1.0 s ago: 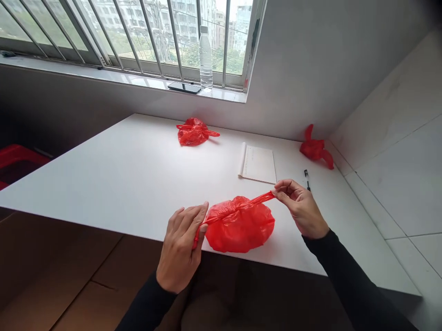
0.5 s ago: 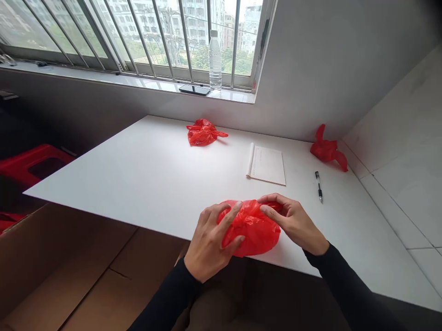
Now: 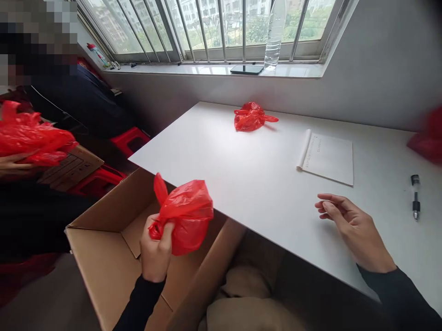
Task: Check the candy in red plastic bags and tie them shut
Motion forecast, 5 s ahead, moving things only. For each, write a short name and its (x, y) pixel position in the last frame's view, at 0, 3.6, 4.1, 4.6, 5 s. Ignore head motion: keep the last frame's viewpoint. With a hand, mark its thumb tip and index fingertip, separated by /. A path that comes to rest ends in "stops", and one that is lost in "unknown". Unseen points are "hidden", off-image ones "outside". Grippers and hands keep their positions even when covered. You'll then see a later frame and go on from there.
bunch of red plastic bags: hidden (335, 109) (323, 121) (327, 124) (351, 127)
right hand: (324, 203)/(319, 199) (382, 89)/(381, 92) (318, 125)/(343, 89) (337, 122)/(344, 102) (356, 118)/(377, 93)

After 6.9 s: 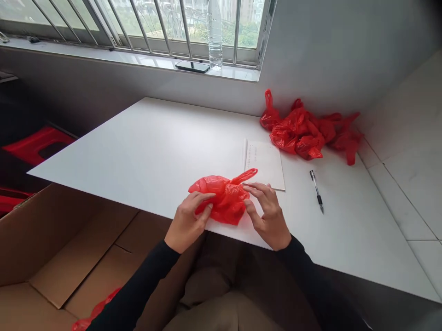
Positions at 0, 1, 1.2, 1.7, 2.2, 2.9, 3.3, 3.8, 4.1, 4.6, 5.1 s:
red plastic candy bag: (221, 199) (243, 212) (243, 208) (233, 215) (210, 223) (225, 254) hidden hidden hidden (235, 237) (238, 200)
left hand: (210, 203)/(215, 196) (224, 197)/(227, 194) (227, 212)/(235, 195) (186, 207)/(193, 201) (150, 169)/(176, 169) (241, 203)/(250, 203) (226, 199)/(244, 203) (236, 233)/(265, 227) (230, 212)/(259, 196) (204, 212)/(220, 193) (191, 195)/(208, 189)
right hand: (249, 202)/(243, 190) (273, 201)/(271, 200) (276, 204)/(274, 202) (282, 207)/(283, 192) (308, 182)/(300, 176) (252, 214)/(255, 198) (266, 224)/(264, 224) (264, 208)/(241, 204) (251, 217)/(237, 209) (278, 201)/(277, 203) (300, 184)/(297, 184)

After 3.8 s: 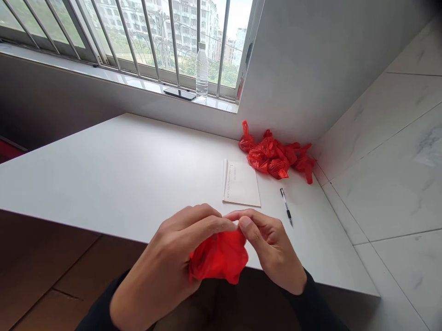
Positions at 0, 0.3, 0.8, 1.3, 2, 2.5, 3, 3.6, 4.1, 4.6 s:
red plastic candy bag: (220, 255) (219, 264) (214, 246) (218, 216) (173, 237) (37, 322) (97, 315) outside (106, 300) hidden
left hand: (218, 246)/(242, 236) (213, 228)/(237, 210) (187, 231)/(203, 210) (176, 214)/(192, 208) (142, 224)/(149, 223) outside (82, 322)/(79, 311) outside unknown
right hand: (241, 221)/(223, 219) (231, 230)/(219, 224) (254, 216)/(254, 218) (271, 201)/(269, 200) (270, 215)/(263, 214) (260, 228)/(259, 227) (255, 231)/(257, 226) (254, 231)/(256, 226) (253, 219)/(251, 215) (258, 156)/(259, 153)

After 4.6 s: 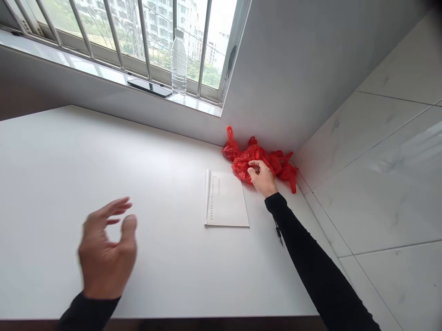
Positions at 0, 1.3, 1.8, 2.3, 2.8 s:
red plastic candy bag: (231, 149) (208, 214) (220, 231) (220, 194) (223, 192)
left hand: (128, 219)/(125, 199) (185, 195)/(180, 176) (215, 216)/(210, 210) (206, 181)/(204, 176) (197, 178)/(197, 173)
right hand: (249, 169)/(249, 166) (231, 213)/(225, 214) (223, 210)/(222, 207) (242, 192)/(241, 191) (251, 190)/(251, 189)

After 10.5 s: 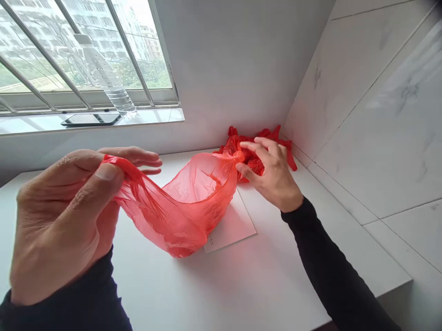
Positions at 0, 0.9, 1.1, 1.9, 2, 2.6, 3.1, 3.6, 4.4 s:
red plastic candy bag: (188, 210) (227, 210) (220, 221) (209, 230) (208, 228) (219, 209) (221, 199) (222, 200) (213, 212)
right hand: (240, 164)/(242, 147) (235, 192)/(236, 194) (230, 203)/(218, 181) (227, 179)/(207, 173) (227, 173)/(208, 176) (219, 182)/(210, 184) (241, 168)/(236, 169) (243, 176)/(240, 181) (220, 217)/(206, 191)

